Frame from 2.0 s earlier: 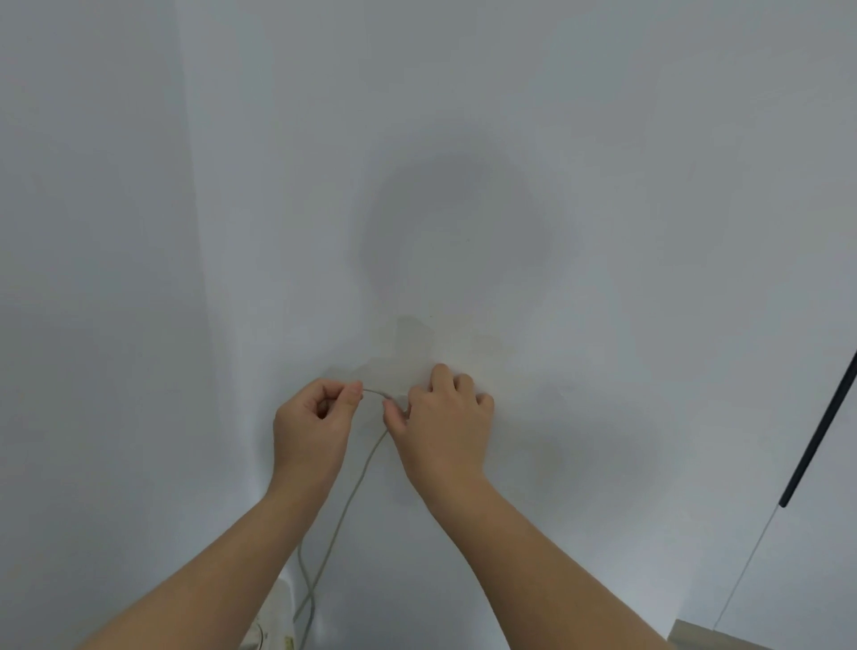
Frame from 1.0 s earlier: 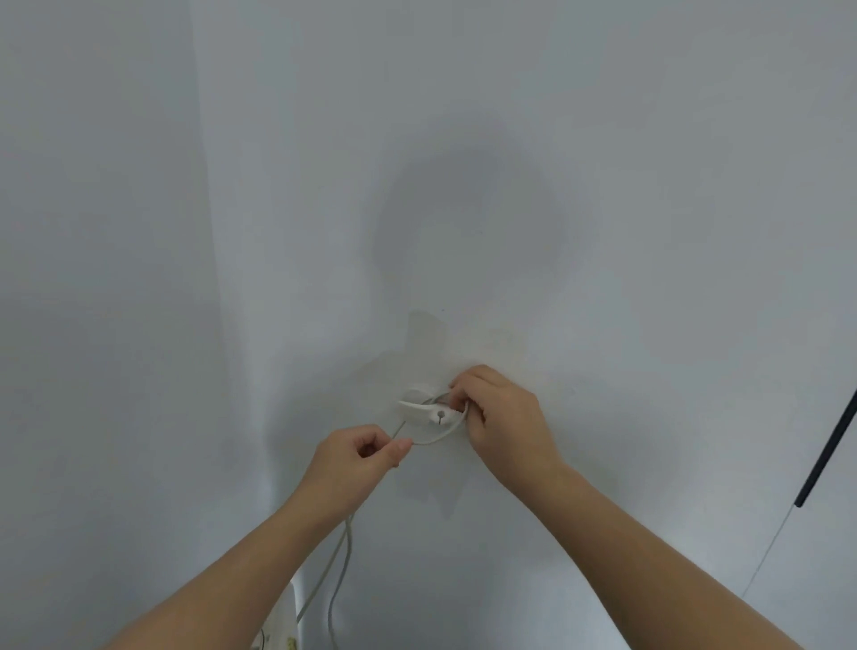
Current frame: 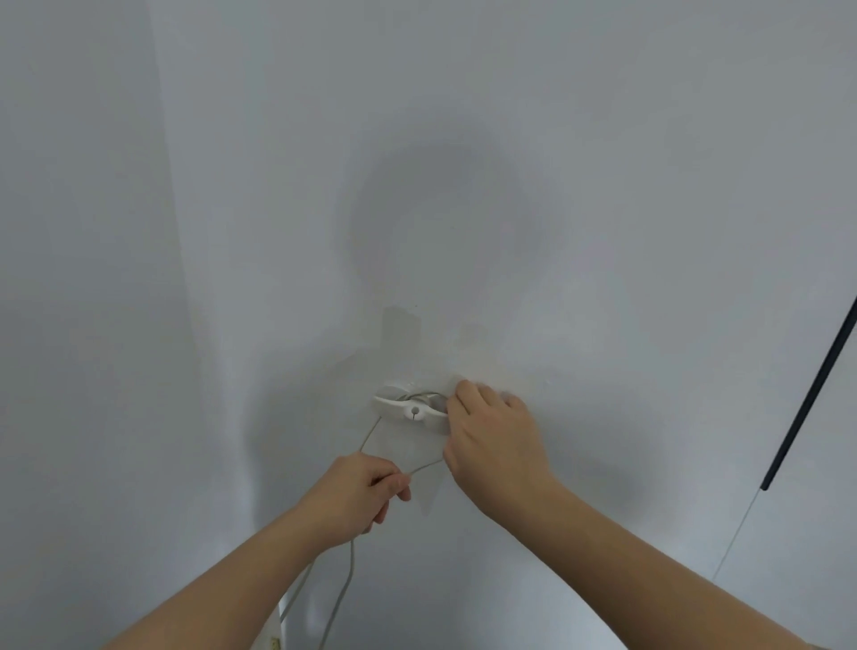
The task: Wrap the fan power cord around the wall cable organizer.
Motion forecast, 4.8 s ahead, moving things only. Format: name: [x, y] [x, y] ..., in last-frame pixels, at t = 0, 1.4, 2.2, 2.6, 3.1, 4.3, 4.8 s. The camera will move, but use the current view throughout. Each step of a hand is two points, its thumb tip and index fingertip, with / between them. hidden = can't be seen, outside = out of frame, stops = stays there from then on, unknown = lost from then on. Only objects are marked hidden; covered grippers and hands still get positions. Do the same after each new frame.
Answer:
grey-white fan power cord: [428, 465] [398, 455] [376, 427] [370, 410] [368, 400] [407, 440] [446, 458]
left hand: [402, 471]/[406, 500] [374, 454]/[368, 484] [347, 413]/[321, 447] [350, 388]/[333, 425] [350, 385]/[329, 423] [380, 456]/[384, 479] [416, 470]/[409, 491]
right hand: [463, 448]/[461, 428] [419, 425]/[390, 403] [413, 413]/[380, 399] [414, 414]/[381, 401] [361, 394]/[386, 389] [448, 398]/[430, 407] [440, 390]/[409, 388]

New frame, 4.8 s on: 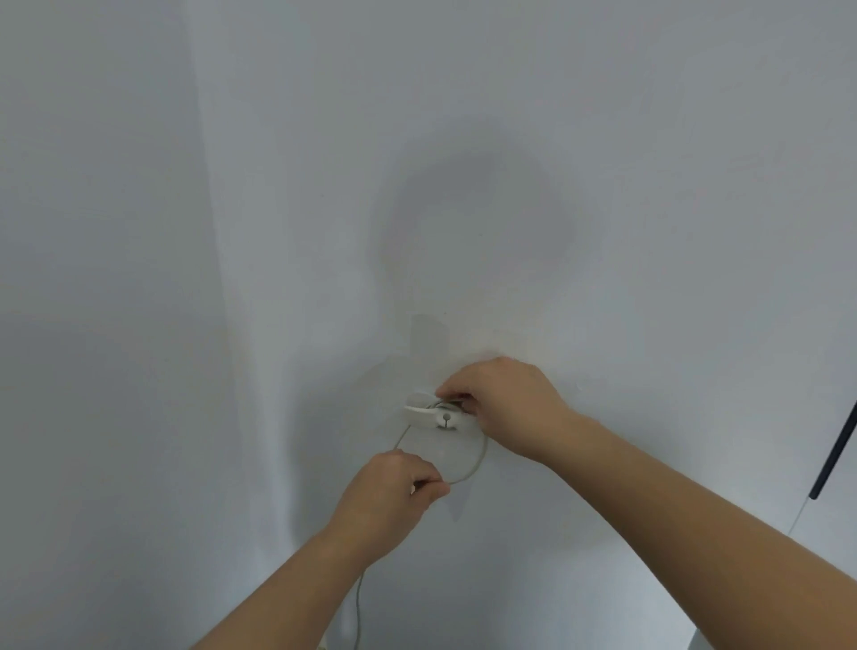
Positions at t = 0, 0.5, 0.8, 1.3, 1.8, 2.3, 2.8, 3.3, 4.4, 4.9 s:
grey-white fan power cord: [477, 464] [486, 460] [487, 455] [482, 450] [477, 450] [479, 469] [424, 443] [405, 431] [395, 404] [388, 399]
left hand: [447, 477]/[440, 497] [451, 489]/[463, 500] [446, 478]/[458, 484] [444, 469]/[446, 483] [438, 464]/[431, 486] [444, 477]/[434, 501] [382, 442]/[379, 469] [364, 423]/[361, 446] [368, 402]/[377, 413] [349, 418]/[364, 437]
right hand: [469, 396]/[438, 394] [487, 400]/[449, 410] [491, 401]/[442, 414] [497, 393]/[443, 410] [489, 396]/[443, 408] [460, 429]/[431, 409] [460, 427]/[437, 402] [477, 416]/[432, 408] [423, 407]/[427, 406] [396, 384]/[426, 385]

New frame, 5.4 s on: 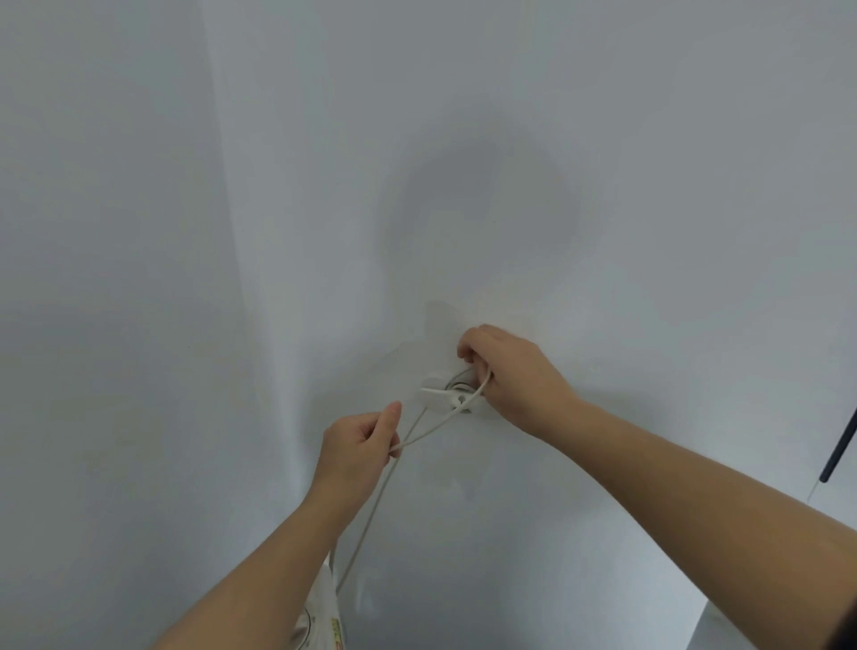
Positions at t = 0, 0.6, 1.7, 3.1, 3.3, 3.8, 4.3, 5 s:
grey-white fan power cord: [455, 410] [490, 433] [484, 443] [419, 422] [418, 414] [422, 391] [412, 386] [432, 379]
left hand: [396, 401]/[386, 453] [444, 451]/[417, 494] [447, 464]/[415, 499] [371, 411]/[359, 447] [370, 396]/[361, 425] [388, 368]/[382, 393] [382, 379]/[382, 402] [409, 410]/[412, 446]
right hand: [486, 363]/[463, 354] [518, 376]/[508, 385] [510, 379]/[512, 391] [478, 396]/[441, 397] [482, 398]/[441, 398] [480, 401]/[440, 394] [407, 386]/[439, 382] [454, 358]/[452, 360]

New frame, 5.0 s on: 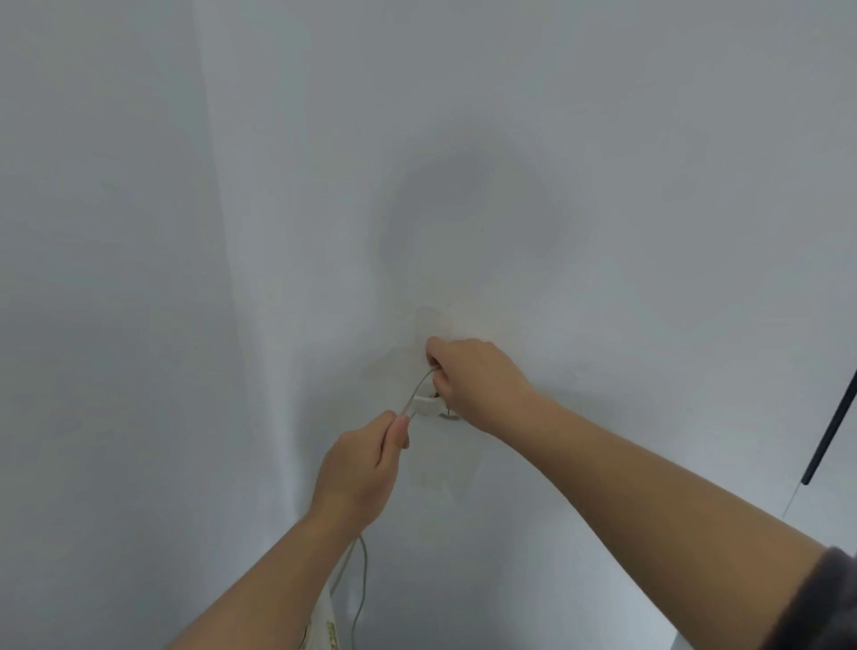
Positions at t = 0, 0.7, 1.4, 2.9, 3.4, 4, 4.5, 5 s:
grey-white fan power cord: [422, 383] [459, 429] [479, 438] [449, 438] [449, 435] [418, 426] [401, 397] [405, 389]
left hand: [399, 414]/[401, 449] [425, 461]/[420, 500] [441, 485]/[441, 519] [407, 456]/[376, 495] [404, 463]/[375, 496] [360, 420]/[351, 444] [359, 380]/[354, 398] [380, 377]/[376, 392]
right hand: [444, 363]/[441, 365] [502, 389]/[481, 387] [478, 402]/[489, 402] [500, 411]/[491, 393] [486, 433]/[473, 395] [457, 397]/[449, 383] [471, 399]/[427, 388] [423, 393]/[430, 394]

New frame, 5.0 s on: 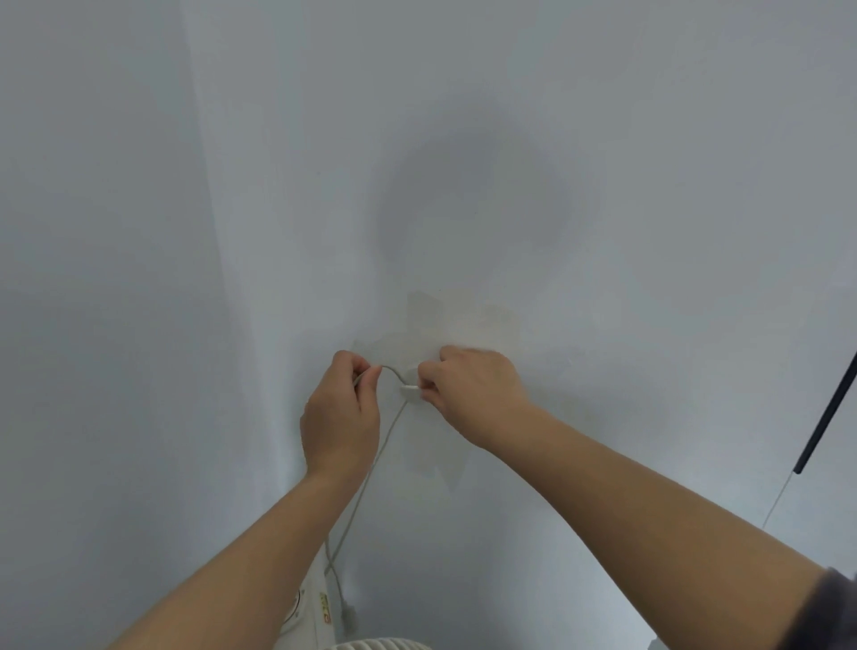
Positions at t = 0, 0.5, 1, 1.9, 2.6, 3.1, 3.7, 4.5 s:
grey-white fan power cord: [398, 375] [394, 379] [412, 376] [443, 385] [456, 383] [458, 382] [462, 380] [455, 380]
left hand: [372, 363]/[367, 378] [372, 382]/[371, 397] [393, 399]/[384, 430] [413, 420]/[399, 433] [451, 458]/[451, 463] [451, 481]/[456, 505] [445, 473]/[499, 456] [416, 457]/[428, 464]
right hand: [415, 379]/[423, 380] [400, 373]/[427, 381] [425, 359]/[437, 369] [506, 384]/[479, 375] [468, 377]/[480, 385] [477, 391]/[488, 395] [497, 391]/[492, 396] [453, 388]/[485, 393]

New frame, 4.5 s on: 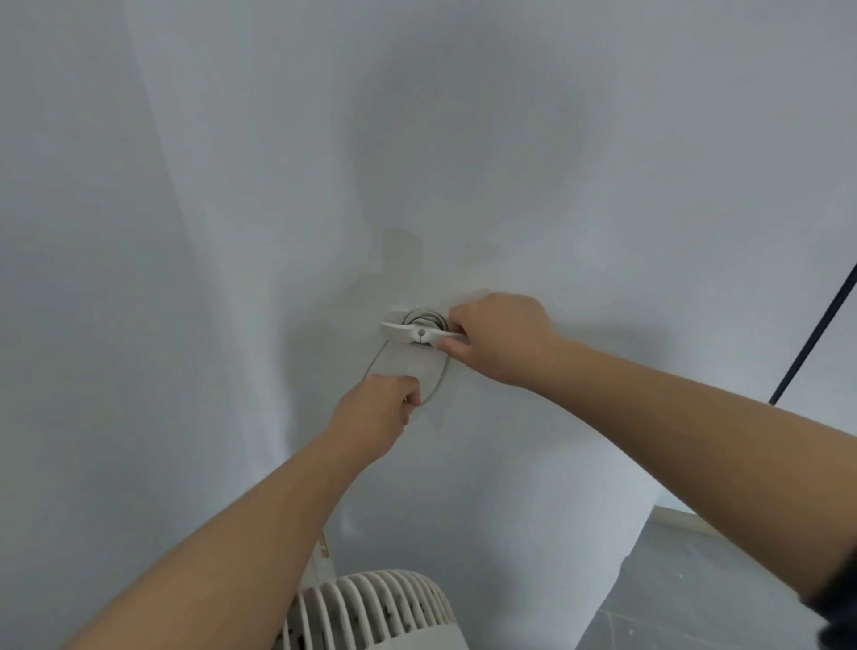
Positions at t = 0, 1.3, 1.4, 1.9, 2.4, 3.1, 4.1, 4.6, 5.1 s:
grey-white fan power cord: [437, 322] [377, 342] [378, 340] [377, 325] [390, 312] [385, 293] [426, 322] [436, 321] [436, 320]
left hand: [400, 400]/[413, 406] [349, 335]/[352, 349] [351, 326]/[348, 343] [357, 307]/[349, 323] [377, 281]/[375, 298] [355, 295]/[370, 309] [391, 372]/[357, 397] [415, 391]/[393, 403] [410, 399]/[413, 404]
right hand: [434, 328]/[467, 333] [435, 316]/[417, 324] [435, 314]/[417, 324] [434, 313]/[418, 323] [413, 317]/[423, 324] [399, 285]/[420, 303] [469, 326]/[451, 315] [482, 317]/[472, 323] [474, 327]/[481, 338]

